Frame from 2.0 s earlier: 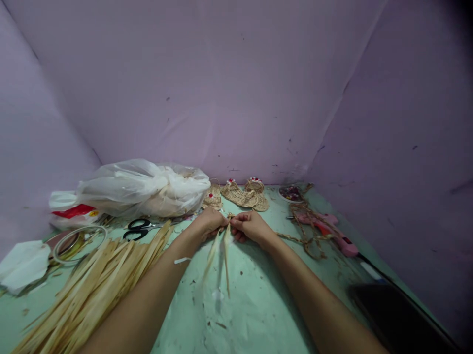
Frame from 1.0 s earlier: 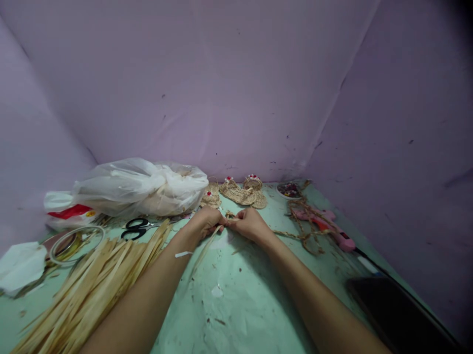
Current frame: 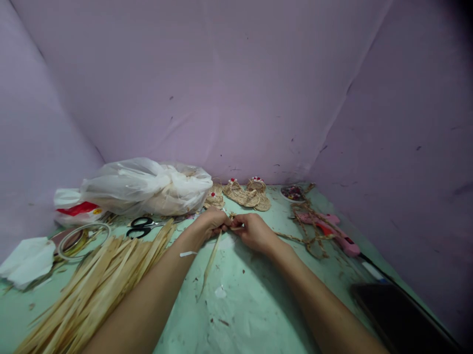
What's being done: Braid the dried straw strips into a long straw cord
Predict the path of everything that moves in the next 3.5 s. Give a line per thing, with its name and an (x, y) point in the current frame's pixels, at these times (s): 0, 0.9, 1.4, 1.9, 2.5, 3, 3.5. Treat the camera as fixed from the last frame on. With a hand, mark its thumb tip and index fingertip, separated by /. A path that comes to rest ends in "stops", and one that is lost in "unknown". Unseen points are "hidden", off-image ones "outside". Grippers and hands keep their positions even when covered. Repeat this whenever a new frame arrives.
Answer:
right hand: (236, 231)/(231, 232) (234, 223)/(231, 221) (232, 226)/(232, 224) (235, 227)/(236, 227) (235, 226)/(237, 227) (239, 225)/(240, 228) (233, 235)/(232, 238)

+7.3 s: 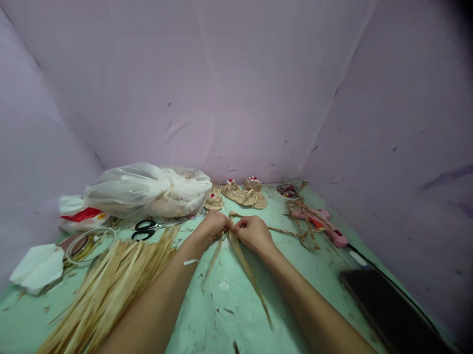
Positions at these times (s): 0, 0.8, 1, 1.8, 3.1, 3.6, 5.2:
braided straw cord with loose strip ends: (231, 224) (231, 223) (233, 224) (230, 220) (233, 215) stops
right hand: (234, 228)/(235, 232) (233, 228)/(235, 229) (238, 227)/(235, 228) (233, 220)/(233, 220) (237, 226)/(234, 226) (235, 228)/(233, 228) (241, 228)/(240, 231)

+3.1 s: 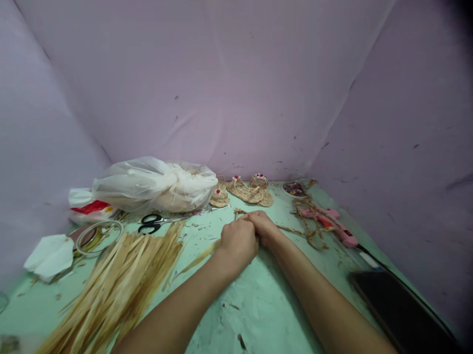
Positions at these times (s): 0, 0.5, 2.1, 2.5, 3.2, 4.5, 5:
left hand: (251, 236)/(249, 232) (239, 224)/(242, 226) (237, 225)/(236, 227) (237, 223)/(232, 222) (237, 225)/(236, 225) unknown

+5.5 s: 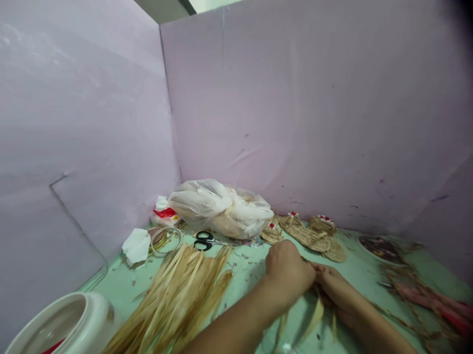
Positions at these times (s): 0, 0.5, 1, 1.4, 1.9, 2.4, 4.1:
braided straw cord with loose strip ends: (310, 265) (303, 265) (300, 260) (302, 260) (301, 262) (298, 262) (302, 257)
left hand: (310, 271)/(302, 265) (304, 273)/(306, 277) (300, 275)/(298, 279) (299, 275)/(297, 276) (298, 274)/(297, 273) (292, 276)/(292, 279) (301, 277)/(294, 270)
right hand: (299, 273)/(306, 280) (298, 272)/(305, 278) (306, 279)/(305, 281) (304, 282)/(303, 284) (313, 266)/(313, 269) (301, 276)/(304, 281) (302, 287)/(301, 286)

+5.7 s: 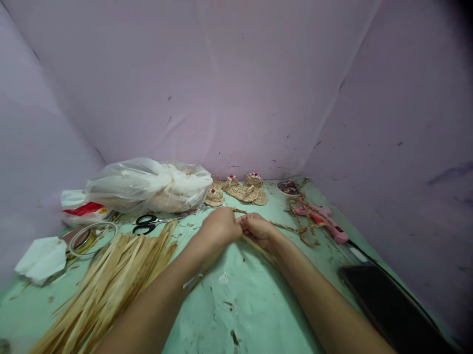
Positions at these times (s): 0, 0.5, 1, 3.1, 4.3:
black smartphone: (383, 306) (383, 306) (383, 306) (383, 306) (429, 319)
right hand: (237, 231)/(236, 228) (236, 231)/(234, 228) (236, 236)/(236, 234) (248, 245)/(246, 241) (428, 301)/(390, 306)

